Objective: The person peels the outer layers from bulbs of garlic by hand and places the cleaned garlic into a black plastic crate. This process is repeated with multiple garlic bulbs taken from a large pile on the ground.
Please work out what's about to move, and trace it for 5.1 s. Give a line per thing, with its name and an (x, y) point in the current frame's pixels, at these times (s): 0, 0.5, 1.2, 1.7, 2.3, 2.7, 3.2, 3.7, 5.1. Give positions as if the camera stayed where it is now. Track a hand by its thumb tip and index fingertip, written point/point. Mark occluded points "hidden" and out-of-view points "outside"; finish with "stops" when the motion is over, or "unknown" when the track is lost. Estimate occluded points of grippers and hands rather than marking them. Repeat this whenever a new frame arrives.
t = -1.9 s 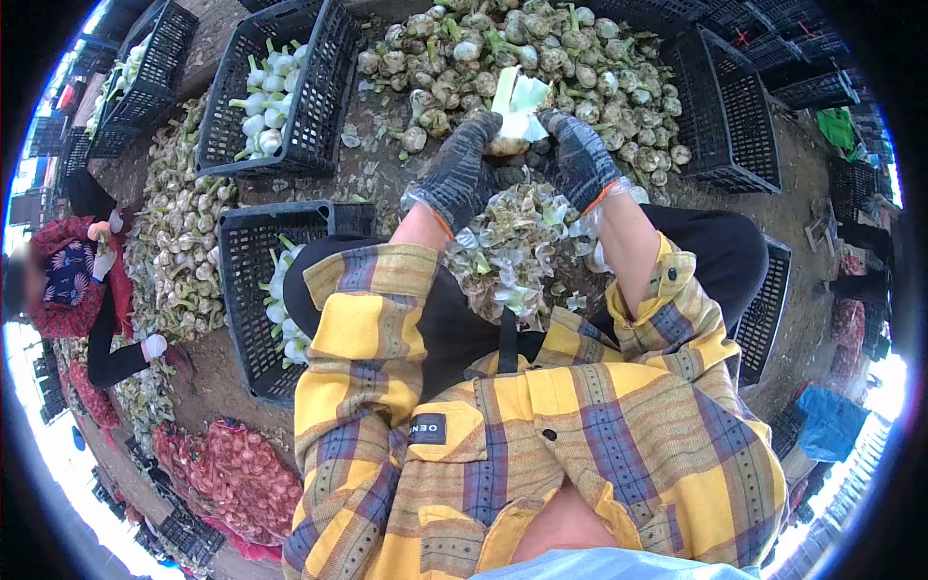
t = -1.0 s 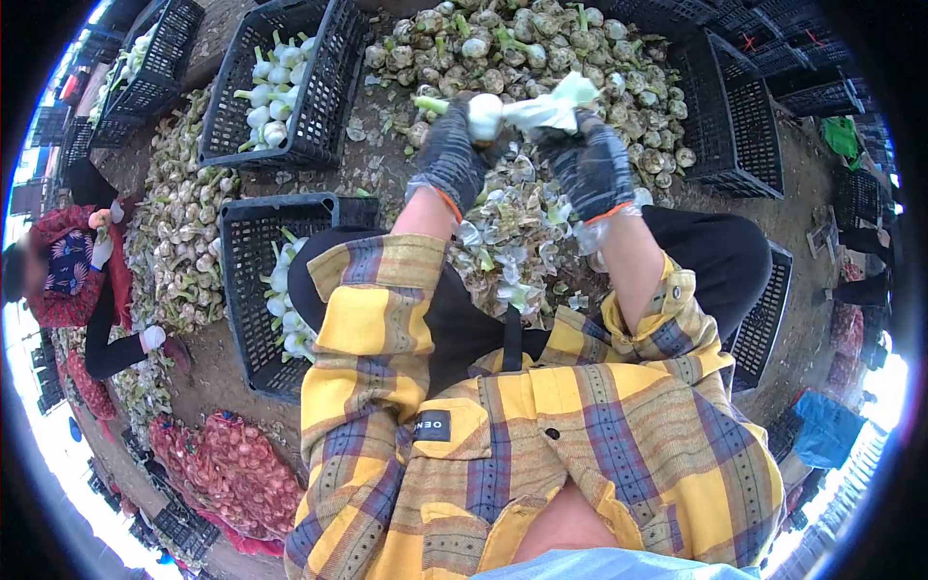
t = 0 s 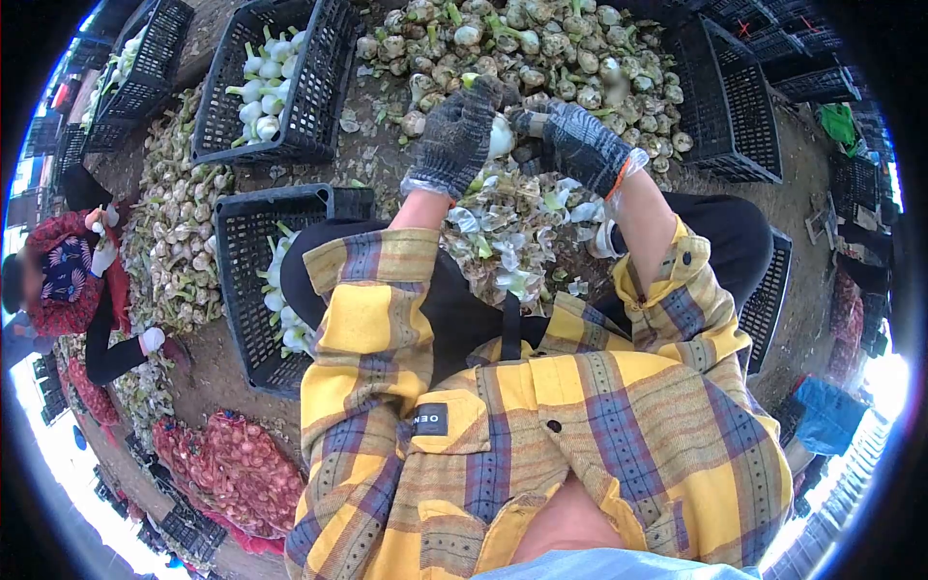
garlic bulb with green stem: (497, 135) (501, 129) (485, 123) (480, 120) (498, 130) (487, 124) (456, 114) (449, 123) hidden
left hand: (488, 93)/(493, 98) (492, 100)/(481, 110) (463, 97)/(479, 107) (449, 82)/(469, 93) (489, 108)/(476, 88) (462, 87)/(469, 107) (408, 94)/(449, 86) (399, 104)/(438, 100) (457, 61)/(471, 76)
right hand: (517, 118)/(508, 129) (526, 129)/(528, 120) (510, 127)/(505, 112) (541, 127)/(533, 127) (518, 132)/(515, 136) (544, 119)/(551, 109) (515, 142)/(523, 129) (520, 139)/(523, 136) (547, 57)/(566, 54)

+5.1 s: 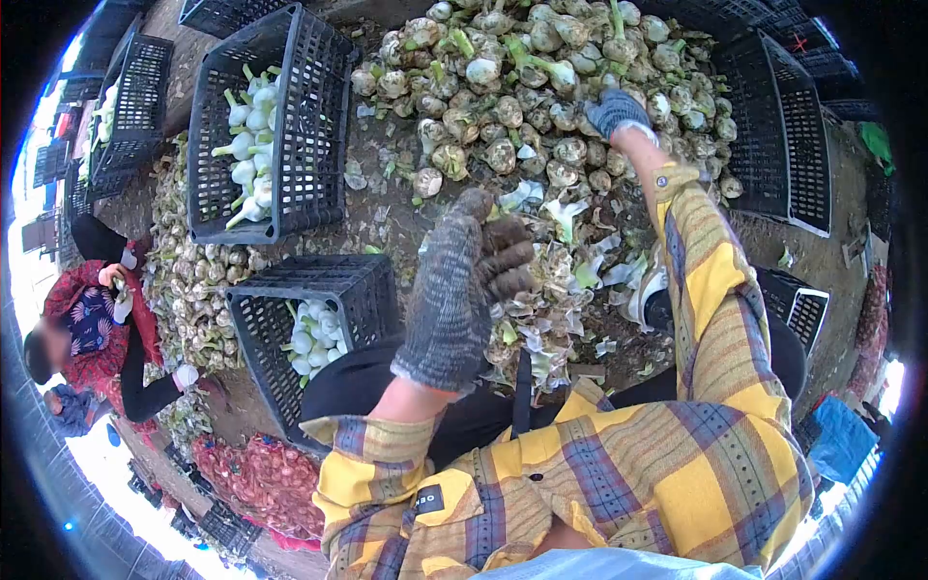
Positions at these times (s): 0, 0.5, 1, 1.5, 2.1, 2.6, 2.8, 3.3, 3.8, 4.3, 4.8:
garlic bulb with green stem: hidden (499, 251) (521, 279) (510, 266) (530, 275) (525, 283) (530, 266) (453, 251) (511, 308) (518, 273) (514, 284)
left hand: (461, 221)/(485, 206) (465, 242)/(468, 208) (504, 274)/(491, 240) (512, 268)/(503, 230) (521, 278)/(520, 250) (502, 284)/(532, 267) (514, 275)/(519, 244) (416, 233)/(453, 227) (503, 276)/(504, 253) (499, 245)/(486, 229) (484, 239)/(492, 226)
right hand: (585, 101)/(608, 92) (511, 218)/(520, 242) (539, 267)/(543, 271) (543, 275)/(552, 258) (562, 262)/(552, 242) (558, 271)/(549, 256) (576, 256)/(575, 239) (613, 260)/(616, 236) (531, 295)/(536, 287) (565, 294)/(574, 277) (546, 305)/(542, 282)

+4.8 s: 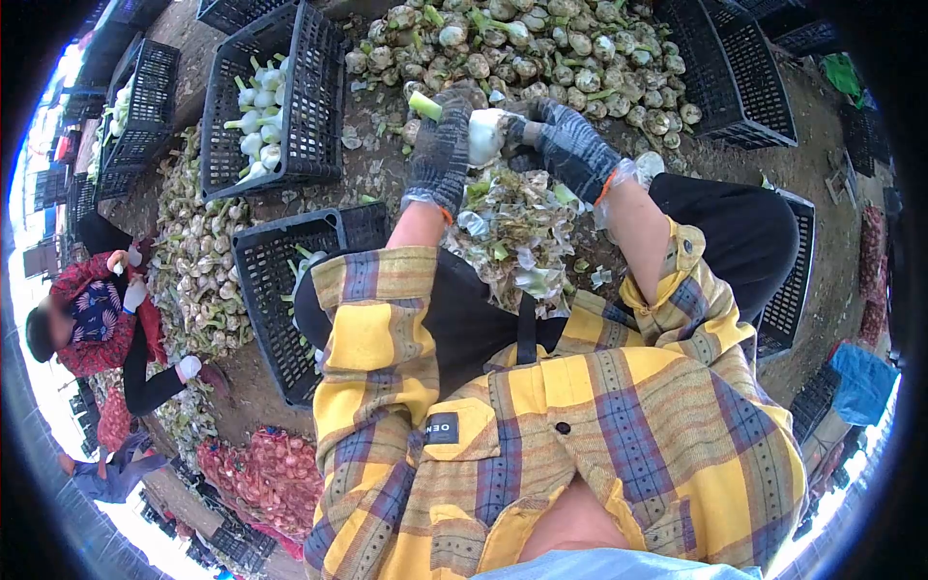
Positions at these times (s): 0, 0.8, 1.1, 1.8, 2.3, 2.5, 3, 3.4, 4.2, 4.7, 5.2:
garlic bulb with green stem: (483, 135) (429, 132) (229, 106) hidden hidden hidden hidden hidden hidden hidden hidden
garlic bulb with green stem: hidden hidden hidden hidden (471, 106) (453, 109) (468, 111) (467, 115) (470, 119) (462, 113) (486, 120)
left hand: (454, 102)/(462, 107) (384, 113)/(411, 108) (241, 134)/(297, 91) (390, 85)/(422, 80) (484, 104)/(453, 85) (431, 85)/(445, 92) (451, 99)/(442, 90) (435, 94)/(449, 89) (462, 97)/(467, 103) (473, 98)/(474, 101) (469, 101)/(486, 105)
right hand: (506, 127)/(504, 125) (522, 177)/(529, 164) (528, 147)/(536, 139) (519, 109)/(550, 100) (485, 127)/(469, 75) (507, 103)/(506, 72) (486, 112)/(497, 124) (489, 113)/(490, 119) (495, 118)/(500, 119) (507, 104)/(505, 105) (521, 108)/(508, 101)

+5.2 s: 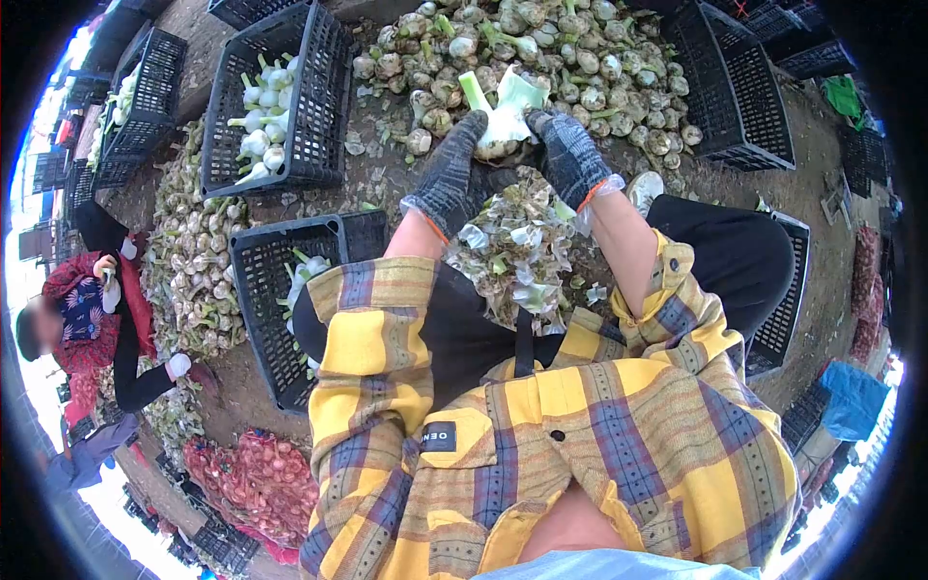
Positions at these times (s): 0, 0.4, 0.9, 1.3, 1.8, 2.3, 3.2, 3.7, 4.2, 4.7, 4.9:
garlic bulb with green stem: (496, 136) (489, 137) (484, 139) (466, 134) (472, 130) (450, 139) (446, 142) hidden hidden hidden hidden
garlic bulb with green stem: hidden hidden hidden hidden hidden hidden hidden hidden hidden (539, 85) (489, 96)
left hand: (482, 117)/(497, 121) (473, 115)/(476, 120) (457, 110)/(473, 117) (439, 102)/(461, 107) (439, 105)/(454, 110) (415, 108)/(432, 108) (404, 111)/(429, 114) (331, 107)/(374, 100) (442, 89)/(463, 89) (470, 102)/(474, 107) (461, 91)/(482, 103)
right hand: (530, 125)/(518, 118) (518, 135)/(515, 130) (527, 135)/(515, 126) (578, 112)/(561, 100) (607, 113)/(583, 102) (572, 199)/(567, 165) (516, 201)/(520, 183) (546, 150)/(554, 144) (585, 95)/(610, 89) (544, 94)/(556, 79) (502, 125)/(501, 86)

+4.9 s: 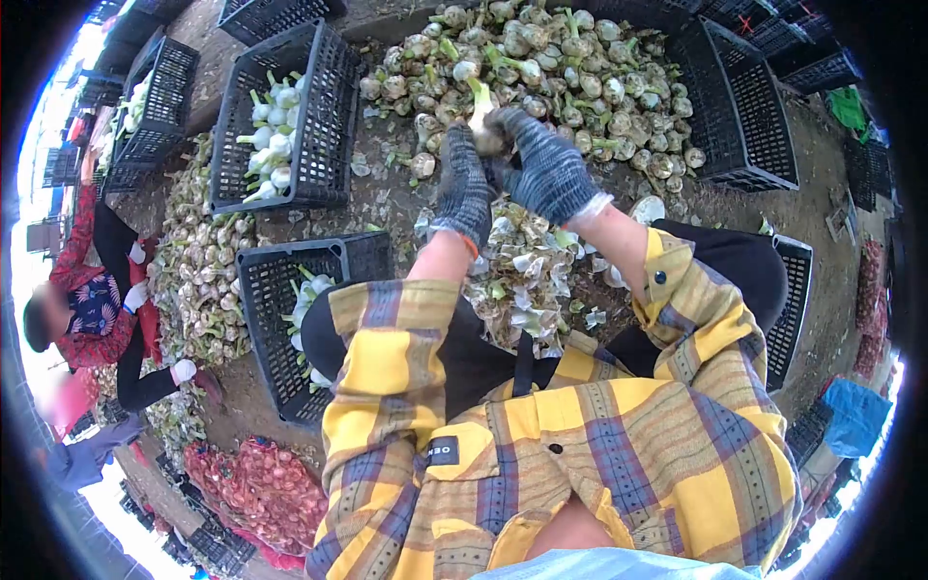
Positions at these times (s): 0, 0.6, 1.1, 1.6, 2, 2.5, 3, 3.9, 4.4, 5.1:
garlic bulb with green stem: (486, 130) (513, 157) (534, 148) (539, 145) (547, 147) (554, 154) (550, 163) (549, 172) stops
left hand: (459, 125)/(480, 135) (495, 141)/(492, 122) (500, 114)/(518, 118) (577, 143)/(539, 110) (557, 132)/(548, 135) (550, 138)/(562, 145) (547, 139)/(536, 140) (526, 117)/(535, 122) (535, 125)/(531, 136) (540, 130)/(525, 121)
right hand: (496, 162)/(496, 122) (533, 142)/(534, 167) (561, 140)/(551, 137) (566, 146)/(557, 144) (576, 139)/(564, 140) (576, 143)/(570, 141) (583, 150)/(571, 149) (588, 151)/(567, 168) (576, 177)/(564, 176) (581, 162)/(568, 156)

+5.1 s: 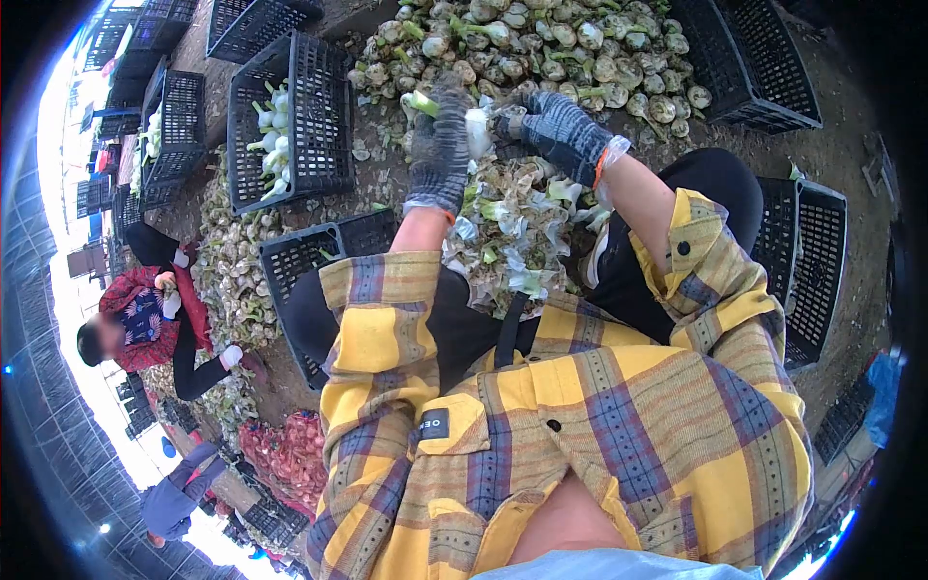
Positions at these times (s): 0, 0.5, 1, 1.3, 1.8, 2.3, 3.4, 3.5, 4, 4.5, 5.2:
garlic bulb with green stem: (474, 132) (460, 128) (240, 143) hidden hidden hidden hidden hidden hidden hidden hidden
garlic bulb with green stem: (590, 35) (590, 35) (590, 35) (590, 35) (581, 25) (527, 6) (475, 112) (477, 112) (481, 114) (464, 98) (473, 102)
left hand: (454, 95)/(451, 89) (426, 104)/(448, 99) (229, 162)/(257, 128) (341, 101)/(372, 94) (426, 87)/(449, 92) (455, 75)/(475, 83) (466, 91)/(453, 68) (465, 94)/(453, 71) (457, 83)/(475, 84) (468, 91)/(462, 81) (493, 97)/(474, 88)
right hand: (498, 117)/(494, 114) (542, 76)/(539, 73) (509, 161)/(510, 141) (534, 83)/(551, 70) (579, 42)/(598, 15) (530, 27)/outside (503, 103)/(500, 111) (503, 106)/(500, 108) (514, 98)/(510, 93) (492, 79)/(498, 97) (513, 91)/(521, 91)

